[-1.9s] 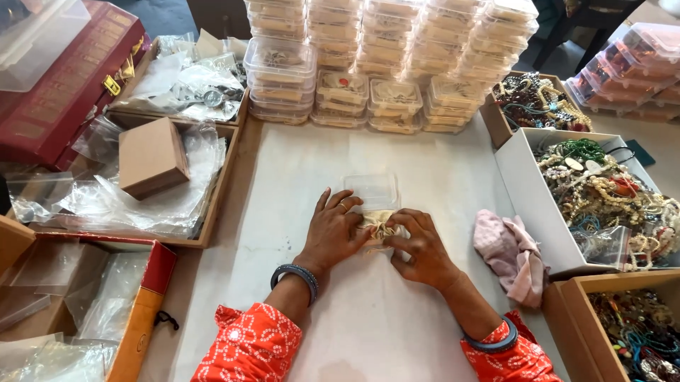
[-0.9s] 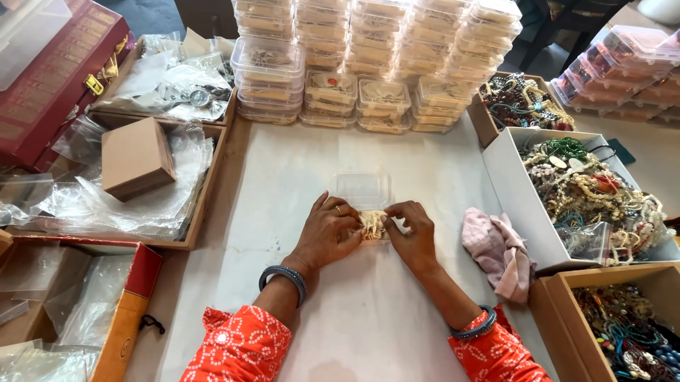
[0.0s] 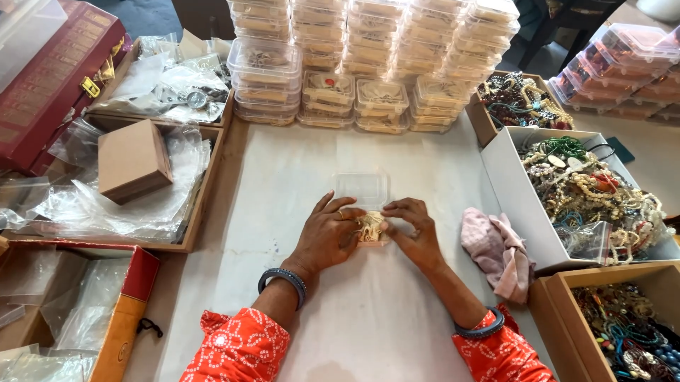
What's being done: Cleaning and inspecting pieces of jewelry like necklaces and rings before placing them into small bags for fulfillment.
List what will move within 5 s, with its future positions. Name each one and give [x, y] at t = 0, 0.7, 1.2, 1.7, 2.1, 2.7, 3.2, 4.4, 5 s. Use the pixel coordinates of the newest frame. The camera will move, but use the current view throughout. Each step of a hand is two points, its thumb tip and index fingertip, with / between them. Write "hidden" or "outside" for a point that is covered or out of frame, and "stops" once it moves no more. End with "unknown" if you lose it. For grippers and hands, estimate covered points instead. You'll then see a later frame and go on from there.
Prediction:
small clear plastic box with cream jewelry: [368, 218] [366, 216] [367, 217] [367, 225] [359, 224] stops
left hand: [355, 236]/[360, 230] [353, 232]/[361, 228] [374, 261]/[366, 233] [355, 245]/[365, 228] [351, 243]/[346, 246] [318, 228]/[331, 223] [315, 223]/[332, 216] [328, 228]/[332, 204] [339, 247]/[342, 216]
right hand: [382, 227]/[383, 214] [379, 236]/[374, 228] [385, 222]/[383, 203] [399, 208]/[388, 214] [377, 234]/[383, 221] [373, 237]/[377, 221] [373, 234]/[370, 216] [370, 242]/[371, 217] [371, 241]/[370, 217]

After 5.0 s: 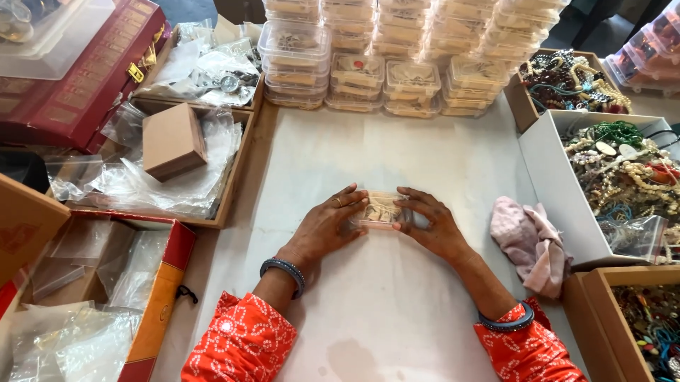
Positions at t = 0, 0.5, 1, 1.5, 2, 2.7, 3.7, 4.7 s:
small clear plastic box with cream jewelry: [380, 210] [380, 209] [382, 210] [380, 209] [383, 210] [383, 80] [359, 62] [359, 62]
pink cloth: [529, 243] [529, 243] [529, 243] [529, 243] [529, 243] [529, 243] [529, 243] [535, 226]
left hand: [362, 231]/[367, 201] [361, 228]/[367, 202] [361, 229]/[367, 201] [363, 227]/[367, 201] [364, 228]/[368, 200] [353, 210]/[345, 178] [351, 214]/[353, 199] [350, 216]/[352, 201]
right hand: [395, 227]/[395, 203] [395, 226]/[395, 201] [396, 237]/[395, 199] [398, 236]/[395, 200] [394, 239]/[397, 197] [394, 104]/[414, 69] [403, 128]/[415, 104] [500, 243]/[505, 226]

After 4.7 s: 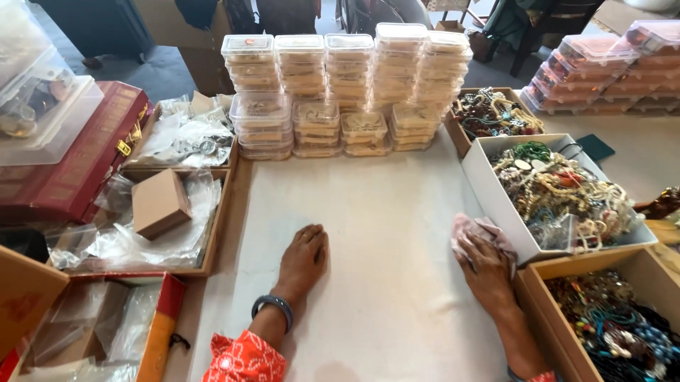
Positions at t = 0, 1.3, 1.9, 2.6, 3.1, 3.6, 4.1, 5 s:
thin dark beaded necklace: hidden hidden hidden hidden hidden hidden [594, 287] [645, 268]
multicolored necklace with white flower: hidden hidden [606, 341] [608, 335] outside [655, 313] hidden hidden
left hand: [323, 247]/[323, 233] [318, 250]/[318, 234] [313, 250]/[311, 237] [302, 258]/[301, 242] [305, 257]/[304, 241] [311, 250]/[309, 238] [313, 251]/[312, 238] [316, 249]/[316, 235]
right hand: [457, 255]/[460, 239] [583, 354]/[589, 333] [616, 327]/[615, 319] [632, 312]/[652, 315] outside [554, 298]/[561, 291] [601, 286]/[611, 283] outside

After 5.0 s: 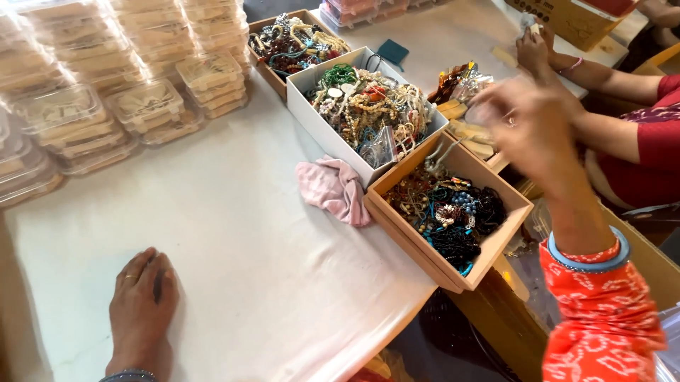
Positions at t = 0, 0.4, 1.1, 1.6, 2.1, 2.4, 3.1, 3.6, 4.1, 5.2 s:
pink cloth: [333, 190] [333, 190] [333, 190] [333, 190] [310, 174] [287, 181] [251, 175] [178, 249] [171, 252] [255, 166]
thin dark beaded necklace: [438, 157] [406, 168] [183, 285] [212, 241] [220, 226] [219, 226] [217, 232] [235, 210] [232, 211] [208, 240]
left hand: [166, 273]/[160, 256] [163, 273]/[157, 257] [158, 271]/[152, 255] [149, 271]/[147, 249] [190, 274]/[177, 252] [198, 279]/[193, 267] [186, 279]/[191, 269] [184, 282]/[190, 274] [184, 282]/[189, 273] [173, 284]/[174, 279]
right hand: [496, 88]/[494, 85] [426, 131]/[419, 124] [188, 249]/[179, 245] [240, 169]/[238, 156] [313, 195]/[310, 172] [296, 192]/[296, 181] [265, 187]/[258, 176] [209, 257]/[197, 243] [208, 262]/[196, 249] [265, 176]/[264, 166]

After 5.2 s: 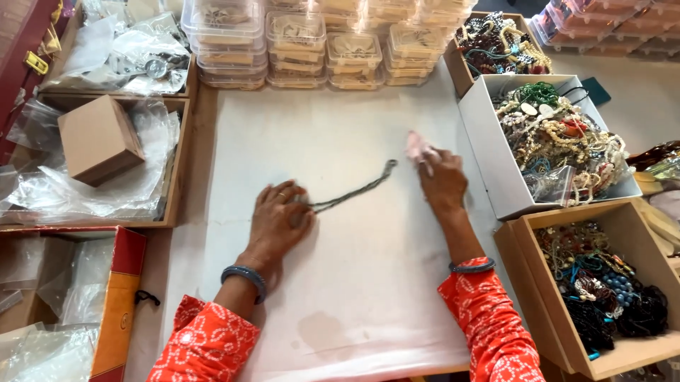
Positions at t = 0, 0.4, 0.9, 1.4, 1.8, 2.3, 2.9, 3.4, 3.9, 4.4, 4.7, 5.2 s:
pink cloth: [420, 150] [429, 150] [430, 150] [431, 152] [427, 151] [337, 184] [333, 190] [389, 159] [416, 153] [363, 175] [400, 162] [393, 164]
thin dark beaded necklace: [351, 194] [365, 188] [370, 177] [415, 127] [363, 181] [376, 175] [384, 178] [355, 195] [362, 189] [341, 200] [353, 194] [352, 194]
left hand: [309, 215]/[310, 211] [355, 191]/[350, 185] [367, 182]/[365, 180] [400, 122]/[394, 114] [314, 220]/[316, 197] [325, 226]/[322, 217] [319, 225]/[321, 218] [324, 220]/[325, 216] stops
right hand: [417, 163]/[421, 154] [427, 168]/[430, 156] [426, 169]/[429, 157] [427, 169]/[430, 159] [426, 169]/[428, 158] [343, 212]/[324, 196] [343, 218]/[329, 201] [400, 181]/[396, 163] [418, 173]/[417, 160] [381, 199]/[367, 186] [405, 182]/[399, 169] [401, 182]/[394, 166]

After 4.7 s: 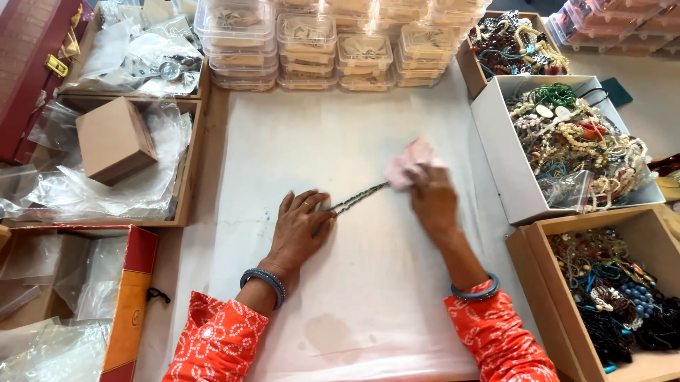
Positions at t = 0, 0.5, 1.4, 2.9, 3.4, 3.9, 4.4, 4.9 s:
pink cloth: [409, 164] [402, 167] [433, 157] [425, 156] [384, 169] [345, 197] [364, 177] [422, 159]
thin dark beaded necklace: [361, 196] [360, 197] [360, 199] [371, 181] [355, 200] [396, 179] [347, 208] [369, 195]
left hand: [330, 222]/[333, 216] [331, 222]/[332, 217] [319, 220]/[312, 216] [326, 223]/[324, 198] [335, 232]/[336, 219] [333, 229]/[333, 219] stops
right hand: [415, 185]/[409, 171] [411, 184]/[404, 169] [440, 176]/[438, 162] [436, 173]/[432, 160] [390, 187]/[388, 170] [353, 226]/[343, 208] [379, 205]/[370, 185] [427, 179]/[424, 165]

